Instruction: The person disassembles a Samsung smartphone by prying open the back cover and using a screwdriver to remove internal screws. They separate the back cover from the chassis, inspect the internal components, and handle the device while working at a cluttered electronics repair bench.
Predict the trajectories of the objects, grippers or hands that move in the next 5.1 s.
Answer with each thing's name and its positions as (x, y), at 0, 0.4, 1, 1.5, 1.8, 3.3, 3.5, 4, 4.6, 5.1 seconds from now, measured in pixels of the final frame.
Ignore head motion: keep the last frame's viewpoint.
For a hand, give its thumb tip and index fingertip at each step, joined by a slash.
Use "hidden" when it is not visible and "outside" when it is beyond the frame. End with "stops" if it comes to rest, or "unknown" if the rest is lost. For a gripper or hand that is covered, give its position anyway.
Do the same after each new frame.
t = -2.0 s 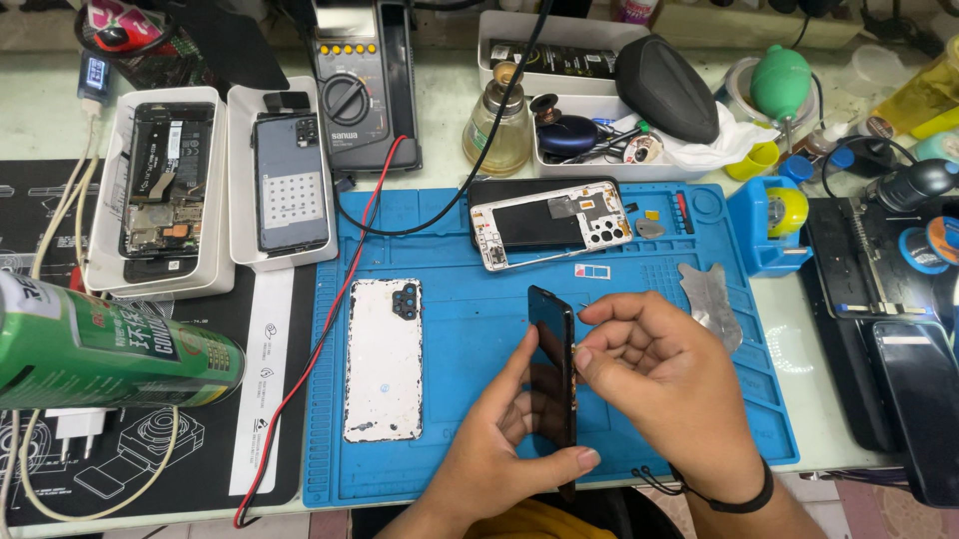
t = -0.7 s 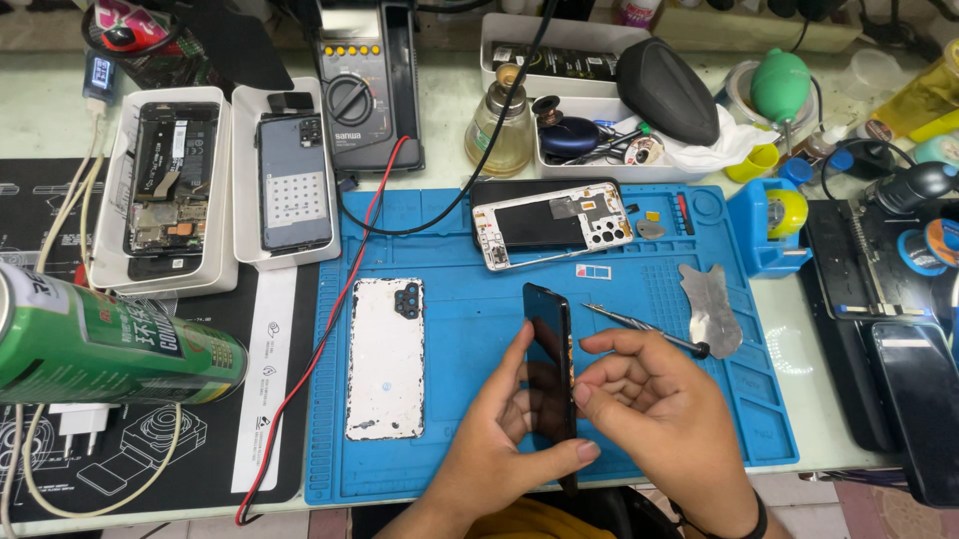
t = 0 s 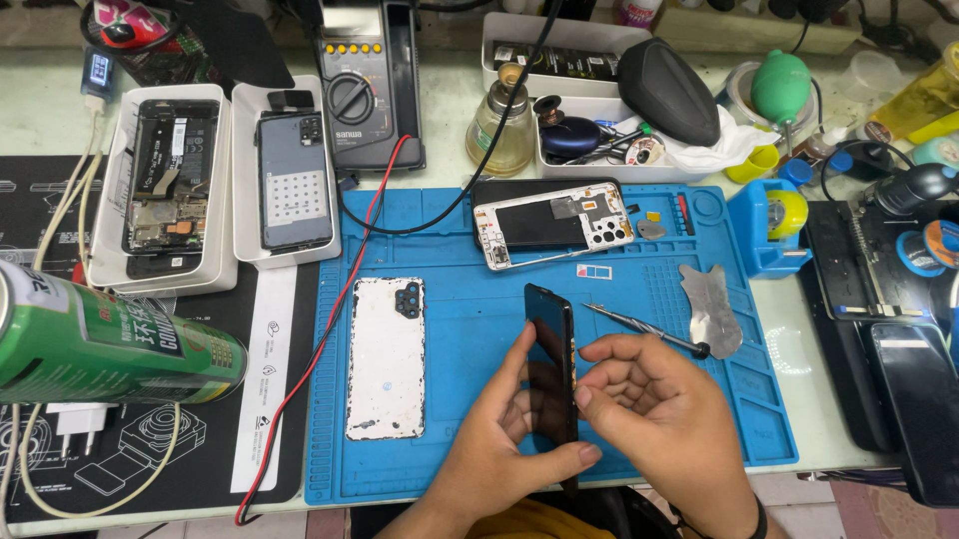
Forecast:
black Samsung smartphone: (551, 380) (554, 379) (553, 377) (556, 377) (554, 377) (554, 377) (555, 377) (553, 345) (511, 343) (485, 346)
left hand: (586, 457)/(532, 328) (588, 456)/(533, 328) (589, 458)/(534, 327) (595, 451)/(534, 324) (592, 452)/(534, 323) (593, 451)/(535, 321) (592, 452)/(535, 321) (545, 397)/(489, 309) (544, 417)/(490, 299) (529, 405)/(483, 304)
right hand: (585, 397)/(587, 357) (587, 396)/(588, 357) (587, 394)/(588, 354) (597, 391)/(598, 349) (594, 389)/(593, 350) (595, 387)/(590, 353) (596, 388)/(589, 354) (581, 380)/(574, 336) (547, 378)/(534, 334) (584, 281)/(594, 280)

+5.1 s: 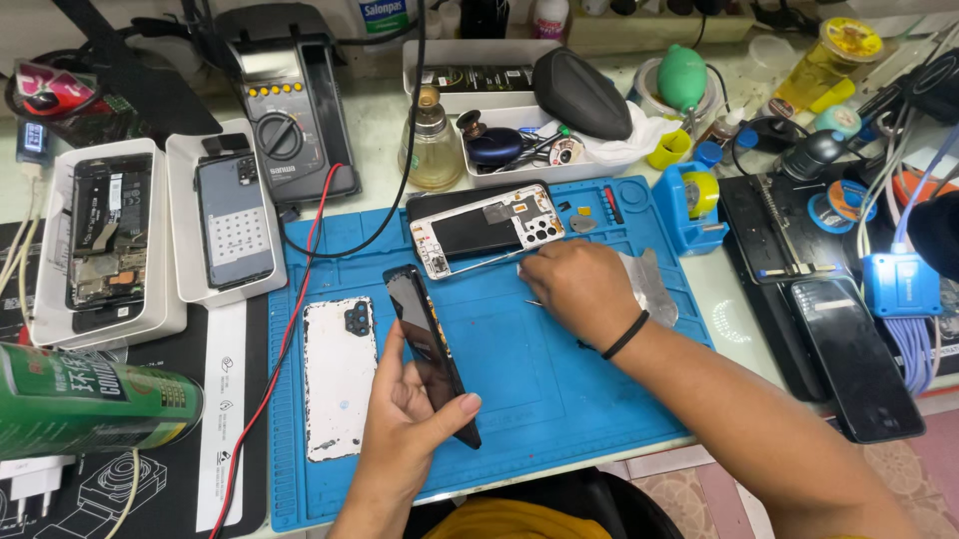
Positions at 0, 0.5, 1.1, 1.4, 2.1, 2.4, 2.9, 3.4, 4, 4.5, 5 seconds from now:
black Samsung smartphone: (430, 353) (432, 359) (345, 400) (250, 414) (354, 380) (361, 378) (426, 381) (445, 347) (470, 335) (454, 357) (466, 347)
white phone midframe: (487, 231) (487, 231) (483, 230) (380, 335) (309, 366) (317, 385) stops
silver precision screwdriver: (535, 304) (535, 304) (535, 304) (535, 304) (535, 304) (535, 304) (561, 311) (531, 306) (500, 300) stops
left hand: (476, 404)/(426, 315) (477, 408)/(411, 316) (394, 458)/(316, 341) (324, 480)/(222, 358) (411, 444)/(314, 338) (422, 441)/(322, 331) (475, 429)/(393, 335) (501, 397)/(406, 300) (482, 388)/(424, 320) (470, 396)/(468, 355) (463, 368)/(466, 339)
right hand: (523, 279)/(533, 277) (559, 279)/(546, 271) (509, 269)/(491, 254) (435, 361)/(417, 348) (383, 401)/(355, 370) (422, 368)/(407, 343) (583, 321)/(581, 306) (479, 294)/(474, 291) (493, 347)/(488, 327) (495, 364)/(493, 319) (516, 361)/(508, 333)

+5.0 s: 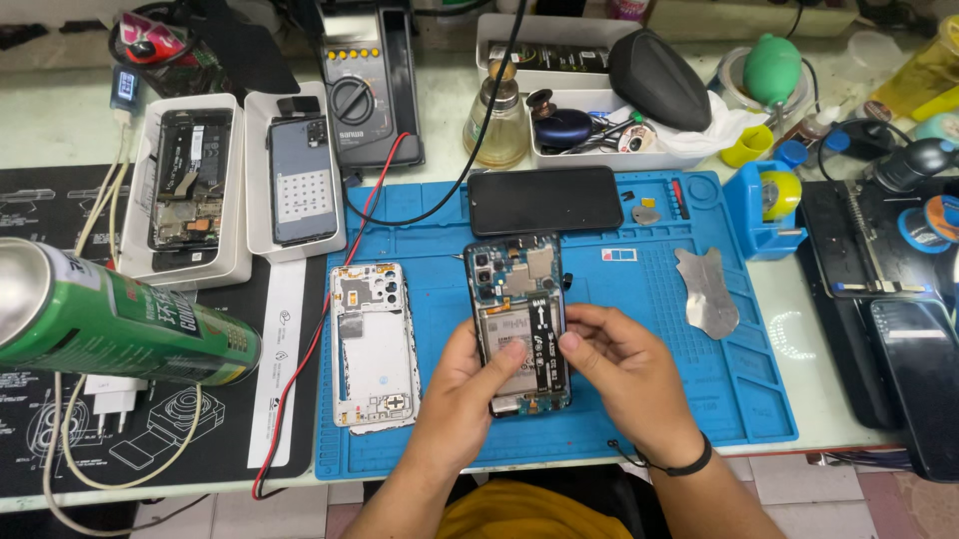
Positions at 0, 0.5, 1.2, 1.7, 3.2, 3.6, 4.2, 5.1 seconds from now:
black Samsung smartphone: (518, 325) (501, 296) (521, 306) (534, 322) (513, 348) (512, 348) (514, 344) (514, 354)
dark oval zip case: (659, 81) (659, 81) (659, 81) (659, 81) (659, 81) (659, 81) (659, 81) (600, 44)
small white solder wick spool: (638, 139) (638, 139) (638, 139) (638, 139) (638, 139) (629, 133) (617, 138) (618, 153)
left hand: (515, 345)/(519, 317) (490, 312)/(499, 287) (517, 333)/(525, 291) (553, 384)/(524, 290) (531, 390)/(500, 312) (529, 396)/(500, 320) (534, 397)/(505, 323) (491, 336)/(529, 370)
right hand: (568, 344)/(560, 316) (557, 380)/(555, 326) (526, 395)/(572, 302) (523, 425)/(542, 314) (654, 172)/(637, 172) (637, 184)/(608, 156) (633, 141)/(618, 131) (615, 74)/(629, 26)

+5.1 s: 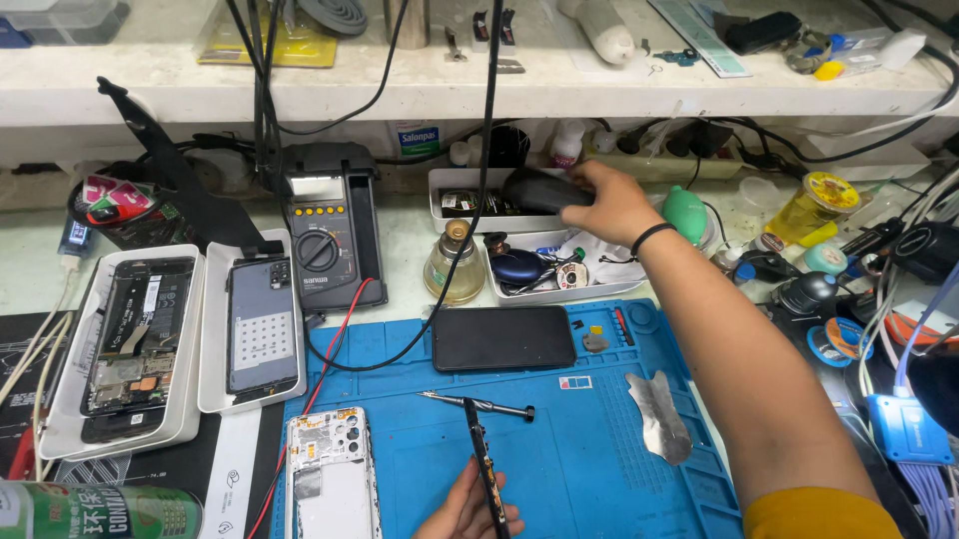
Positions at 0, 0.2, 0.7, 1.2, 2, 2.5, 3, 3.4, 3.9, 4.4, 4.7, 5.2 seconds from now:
black Samsung smartphone: (485, 472) (485, 471) (483, 471) (486, 474) (491, 468) (485, 472) (485, 475) (494, 492) (505, 505) (509, 513) (509, 512) (498, 511)
crumpled white tissue: (604, 255) (604, 255) (597, 232) (576, 213) (523, 182) stops
black and yellow brush: hidden hidden hidden hidden hidden hidden (607, 237) (641, 259) (598, 469) (575, 485) (570, 509) (568, 518)
left hand: (462, 456)/(501, 486) (459, 460)/(489, 474) (460, 457)/(498, 487) (464, 459)/(498, 486) (464, 462)/(500, 484) (511, 532)/(472, 448) (513, 535)/(476, 448) (519, 537)/(475, 446) outside/(485, 455) outside/(493, 461) outside/(502, 463) outside/(486, 454)
right hand: (562, 213)/(570, 174) (586, 229)/(591, 198) (608, 223)/(613, 206) (593, 242)/(605, 207) (592, 258)/(587, 245) (588, 256)/(587, 248) (636, 237)/(609, 228) (662, 281)/(669, 268) (599, 485)/(573, 444) (564, 486)/(527, 448) (571, 506)/(521, 484) (565, 523)/(511, 496)

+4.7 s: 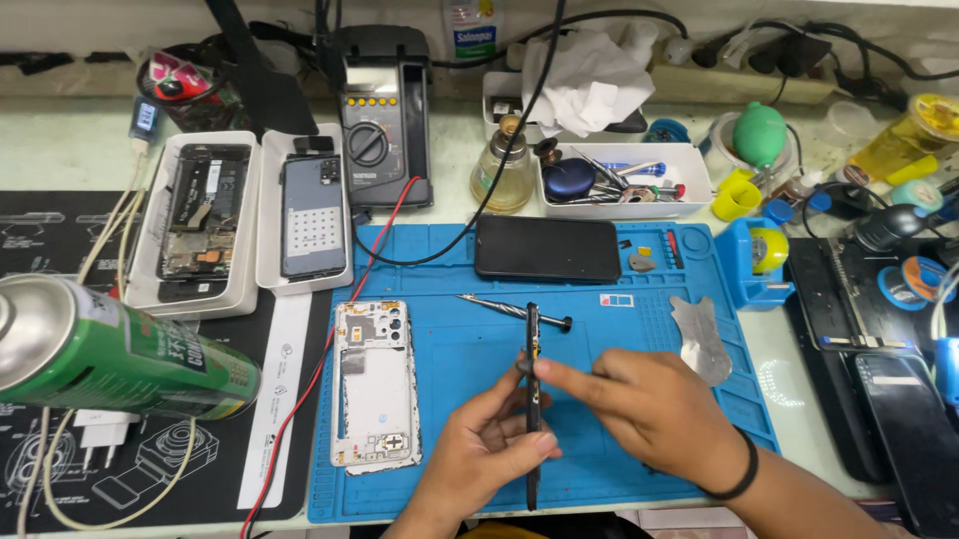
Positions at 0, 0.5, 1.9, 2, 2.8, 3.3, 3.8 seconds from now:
black Samsung smartphone: (533, 404) (524, 402) (534, 404) (537, 402) (546, 401) (553, 377) (539, 406)
black and yellow brush: (596, 392) (596, 398) (608, 417) (617, 410) (712, 312) (745, 316) (745, 316)
left hand: (543, 440)/(530, 362) (539, 432)/(516, 353) (546, 440)/(523, 357) (548, 441)/(525, 359) (563, 446)/(533, 360) (535, 415)/(488, 341) (364, 409)/(325, 353)
right hand: (596, 399)/(549, 368) (589, 413)/(538, 378) (597, 433)/(542, 407) (596, 419)/(550, 387) (692, 330)/(684, 302) (588, 386)/(565, 359) (570, 397)/(547, 391)

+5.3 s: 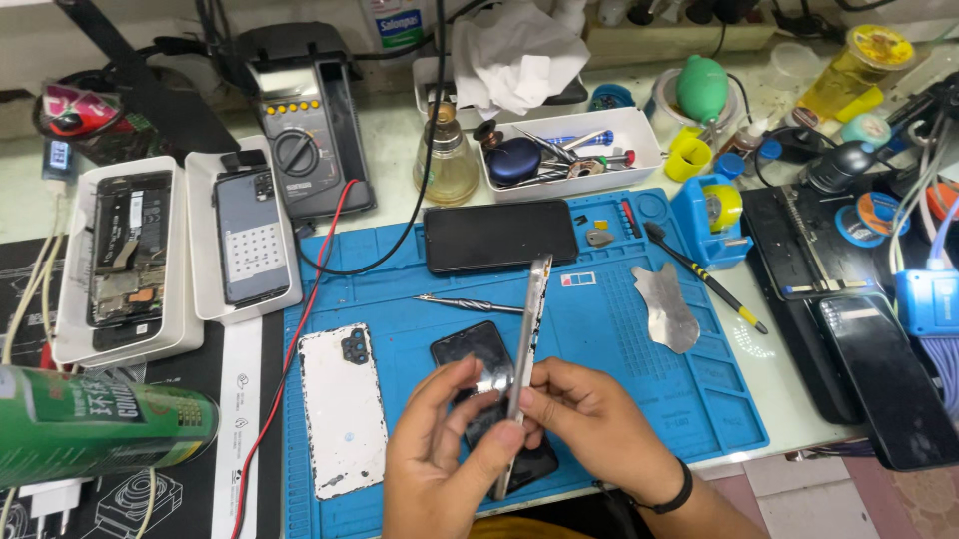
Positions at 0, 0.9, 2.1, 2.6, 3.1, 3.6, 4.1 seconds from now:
white phone midframe: (523, 374) (533, 416) (405, 401) (410, 400) (404, 405) (393, 405) (356, 393)
dark smartphone with clock lock screen: (887, 377) (887, 377) (909, 354) (900, 352) (885, 351) stops
left hand: (513, 430)/(477, 366) (545, 486)/(547, 386) (398, 407)/(425, 374) (408, 406)/(427, 373) (394, 401)/(416, 378) (382, 403)/(416, 397) (422, 440)/(431, 427)
right hand: (521, 399)/(511, 400) (554, 422)/(566, 417) (868, 392)/(957, 347) (860, 403)/outside (838, 406)/outside (838, 404)/outside (842, 409)/(956, 344)

